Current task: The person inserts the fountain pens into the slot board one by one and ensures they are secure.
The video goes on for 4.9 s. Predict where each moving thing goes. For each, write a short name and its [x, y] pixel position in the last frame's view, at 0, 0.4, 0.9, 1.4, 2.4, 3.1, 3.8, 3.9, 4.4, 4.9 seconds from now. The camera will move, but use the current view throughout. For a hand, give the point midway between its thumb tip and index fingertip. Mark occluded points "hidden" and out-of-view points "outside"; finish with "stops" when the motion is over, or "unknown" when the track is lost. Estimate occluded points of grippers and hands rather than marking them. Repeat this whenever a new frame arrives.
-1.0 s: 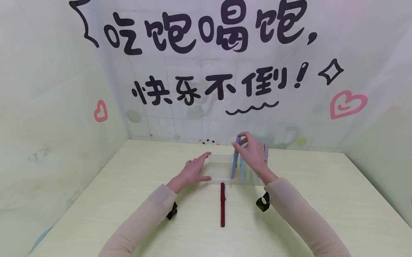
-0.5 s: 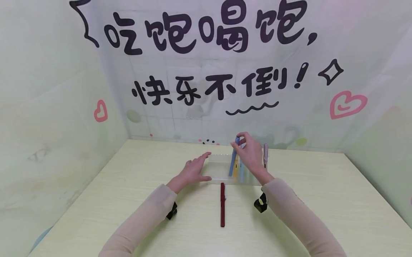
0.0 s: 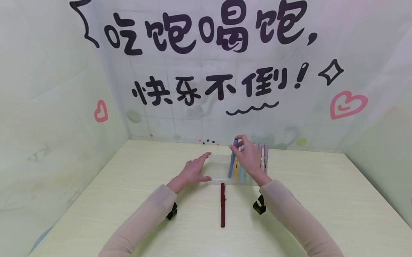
right hand: [226, 142] [225, 145] [225, 147] [223, 147] [223, 147] [224, 160] [221, 184] [220, 186] [218, 193] [218, 191]

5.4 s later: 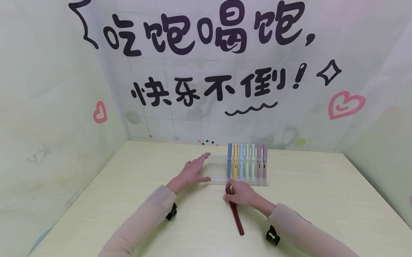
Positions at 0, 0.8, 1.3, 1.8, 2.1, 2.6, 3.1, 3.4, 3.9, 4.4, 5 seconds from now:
dark red fountain pen: [235, 211] [242, 210] [243, 208] [238, 198] [238, 190] [233, 173] [229, 163] [228, 159] [227, 158] [226, 160] [225, 162]
right hand: [220, 194] [224, 187] [223, 184] [224, 174] [225, 166] [224, 152] [224, 142] [224, 139] [223, 140] [220, 142] [218, 145]

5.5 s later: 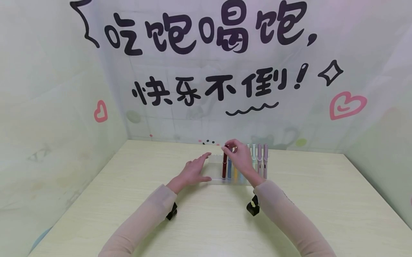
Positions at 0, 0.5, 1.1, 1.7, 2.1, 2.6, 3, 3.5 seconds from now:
right hand: [218, 146] [218, 145] [217, 146] [218, 146] [218, 145] [227, 140] [243, 141] unknown

